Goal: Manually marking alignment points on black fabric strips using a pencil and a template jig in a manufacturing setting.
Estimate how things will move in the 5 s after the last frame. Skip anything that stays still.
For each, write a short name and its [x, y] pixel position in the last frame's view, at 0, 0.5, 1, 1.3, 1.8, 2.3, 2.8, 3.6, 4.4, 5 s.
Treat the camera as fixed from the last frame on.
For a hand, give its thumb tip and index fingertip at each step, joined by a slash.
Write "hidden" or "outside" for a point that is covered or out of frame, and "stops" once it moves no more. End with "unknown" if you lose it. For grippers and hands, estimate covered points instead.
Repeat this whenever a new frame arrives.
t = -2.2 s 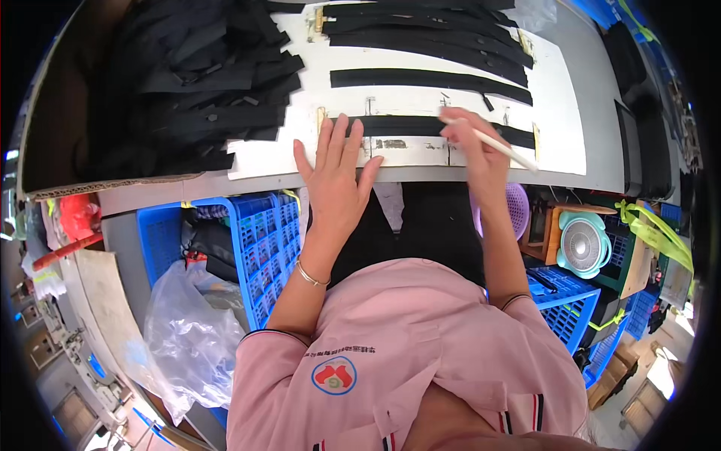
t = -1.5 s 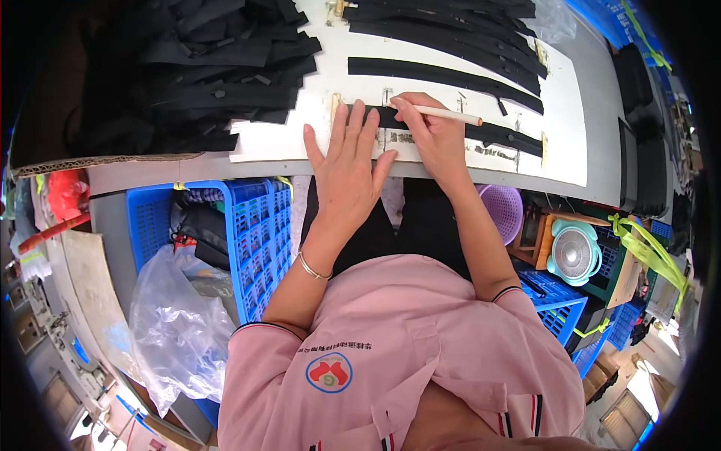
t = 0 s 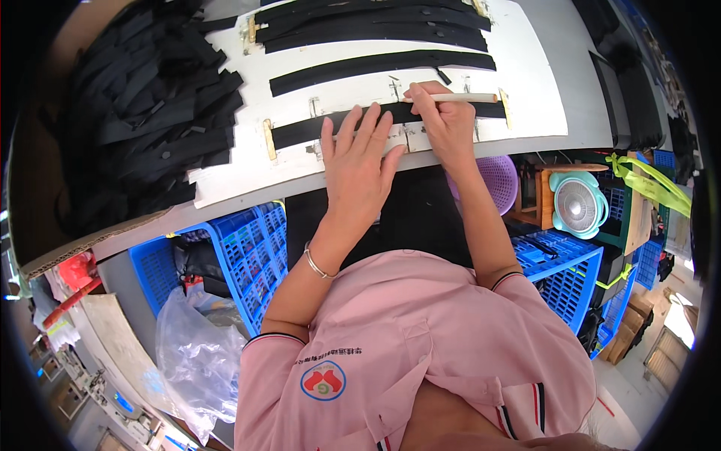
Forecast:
white pencil: [453, 98] [447, 97] [514, 97] [506, 96] [505, 97] [523, 108] [524, 105] [518, 104] [517, 119] [486, 149]
black zipper strip: [385, 114] [392, 111] [402, 111] [396, 113] [396, 113] [389, 113] [381, 58] stops
black zipper strip: hidden hidden hidden hidden hidden hidden hidden [167, 144] [292, 135] [373, 115]
left hand: [400, 150]/[388, 116] [397, 149]/[388, 117] [418, 136]/[411, 111] [459, 112]/[457, 104] [458, 113]/[455, 106] [441, 133]/[434, 101] [375, 87]/[371, 59] [220, 130]/[216, 118] [352, 137]/[341, 110] [338, 153]/[325, 127]
right hand: [415, 89]/[408, 98] [416, 102]/[412, 112] [487, 86]/[475, 95] [480, 87]/[468, 95] [479, 95]/[471, 107] [499, 96]/[487, 107] [501, 92]/[489, 100] [493, 90]/[482, 97] [483, 92]/[476, 77] [470, 129]/[477, 102]

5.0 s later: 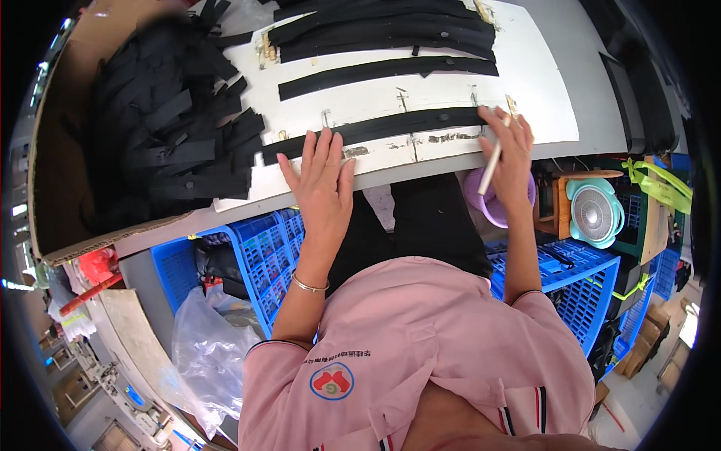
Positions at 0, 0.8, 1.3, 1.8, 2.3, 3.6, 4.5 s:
white pencil: [495, 158] [400, 115] [380, 116] [379, 119] [460, 106] [522, 105] [519, 108]
black zipper strip: [383, 126] [403, 126] [402, 125] [402, 126] [399, 126] [406, 125] [400, 127]
left hand: [351, 164]/[338, 138] [344, 169]/[325, 142] [346, 167]/[327, 143] [346, 167]/[327, 143] [344, 170]/[325, 142] [394, 161]/[389, 136] [468, 123]/[464, 113]
right hand: [479, 138]/[484, 111] [359, 120]/[352, 120] [340, 124]/[340, 123] [343, 133]/[343, 136] [423, 101]/[419, 108] [495, 95]/[485, 104] [492, 99]/[483, 107]

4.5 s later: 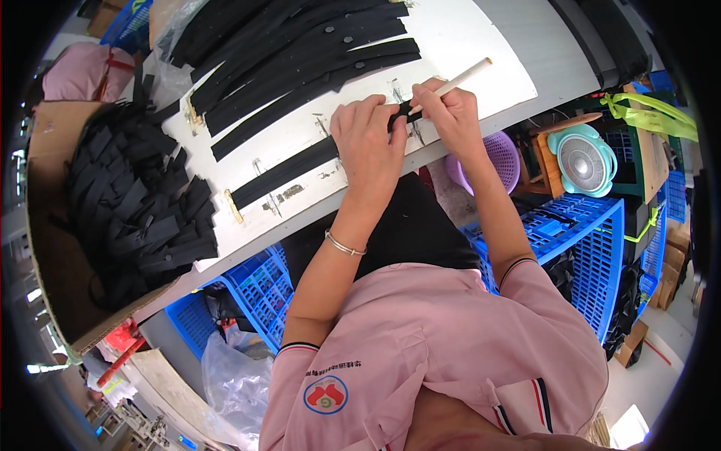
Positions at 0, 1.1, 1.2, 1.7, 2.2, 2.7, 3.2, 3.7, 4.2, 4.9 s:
white pencil: [451, 86] [457, 79] [455, 78] [448, 75] [407, 137] [335, 174] [452, 132] [441, 142] [305, 150] [304, 157]
black zipper strip: [336, 147] [307, 88] stops
black zipper strip: hidden hidden hidden [153, 220] [260, 171] [283, 159] [336, 139] [326, 150] stops
left hand: [401, 120]/[394, 111] [287, 140]/[285, 109] [224, 189]/[216, 158] [196, 190]/[193, 187] [331, 139]/[322, 117] [275, 177]/[254, 159] [314, 188]/[286, 165] [290, 206]/[261, 187] [297, 204]/[268, 187] [298, 204]/[268, 187]
right hand: [416, 86]/[412, 97] [421, 82]/[415, 95] [419, 81]/[413, 95] [412, 79]/[407, 92] [379, 118]/[371, 90] [326, 166]/[322, 137] [431, 129]/[436, 90] [404, 118]/[399, 92] [271, 169]/[274, 166] [274, 180]/[280, 180]

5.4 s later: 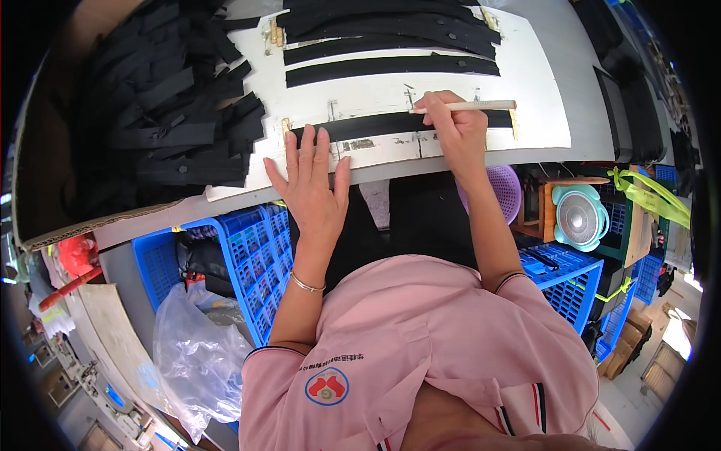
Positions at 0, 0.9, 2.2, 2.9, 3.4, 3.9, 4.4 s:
white pencil: [464, 106] [459, 111] [518, 113] [513, 114] [510, 111] [531, 119] [528, 116]
black zipper strip: [402, 122] [401, 126] [408, 126] [403, 124] [398, 121] [392, 68] [394, 76]
left hand: [346, 160]/[324, 133] [412, 155]/[400, 123] [451, 144]/[449, 120] [465, 128]/[465, 118] [461, 131]/[463, 113] [434, 101]/[424, 70] [249, 120]/[240, 110]
right hand: [421, 100]/[410, 108] [426, 102]/[419, 110] [492, 101]/[478, 107] [488, 103]/[478, 111] [486, 111]/[479, 123] [507, 106]/[495, 112] [501, 102]/[489, 110]

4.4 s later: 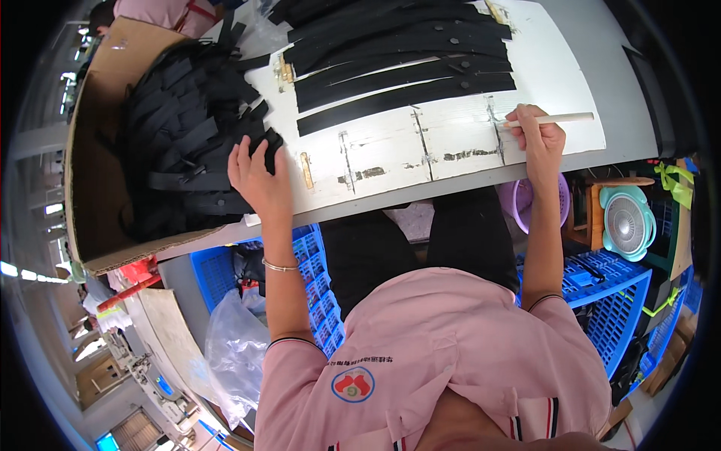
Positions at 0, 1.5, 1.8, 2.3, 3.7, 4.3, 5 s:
white pencil: [550, 120] [531, 172] [535, 175] [530, 166] [394, 141] [476, 123] [471, 128]
black zipper strip: [214, 169] [421, 143] [418, 144] stops
left hand: [275, 153]/[266, 145] [406, 162]/[408, 143] [368, 192]/[350, 165] [370, 186]/[347, 158] [371, 183]/[350, 159] [367, 186]/[344, 161] [419, 167]/[414, 144]
right hand: [518, 107]/[508, 117] [516, 151]/[520, 127] [528, 147]/[527, 127] [506, 132]/[508, 106] [360, 154]/[361, 158] [442, 116]/[435, 124] [434, 121]/[429, 126]

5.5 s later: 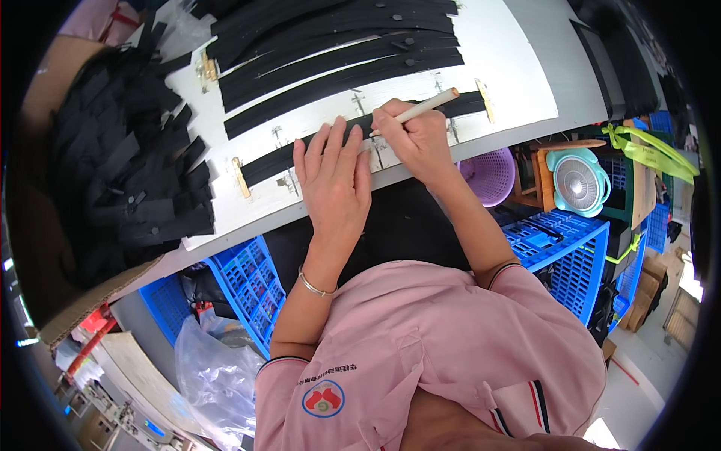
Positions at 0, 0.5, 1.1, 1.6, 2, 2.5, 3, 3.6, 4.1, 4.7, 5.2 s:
white pencil: [416, 110] [495, 90] [484, 93] [482, 96] [508, 100] [508, 96] [503, 95] [423, 166] [489, 147] [428, 125] [338, 126]
black zipper strip: [360, 129] [364, 129] [359, 132] [358, 131] [361, 131] [349, 84] stops
black zipper strip: hidden hidden hidden hidden hidden hidden [153, 197] [316, 157] [360, 126] [351, 131] [350, 134]
left hand: [364, 155]/[357, 131] [360, 156]/[355, 133] [430, 120]/[426, 108] [428, 119]/[426, 106] [415, 148]/[407, 120] [347, 119]/[337, 90] [211, 168]/[209, 162] [392, 111]/[402, 86] [323, 172]/[313, 146] [299, 188]/[276, 162] [306, 186]/[279, 163]
right hand: [377, 114]/[376, 124] [466, 83]/[451, 93] [450, 88]/[442, 98] [451, 95]/[447, 104] [481, 93]/[469, 106] [482, 84]/[469, 92] [469, 83]/[457, 89] [409, 148]/[414, 120] [480, 122]/[480, 102] [392, 110]/[374, 104] [296, 139]/[298, 138]

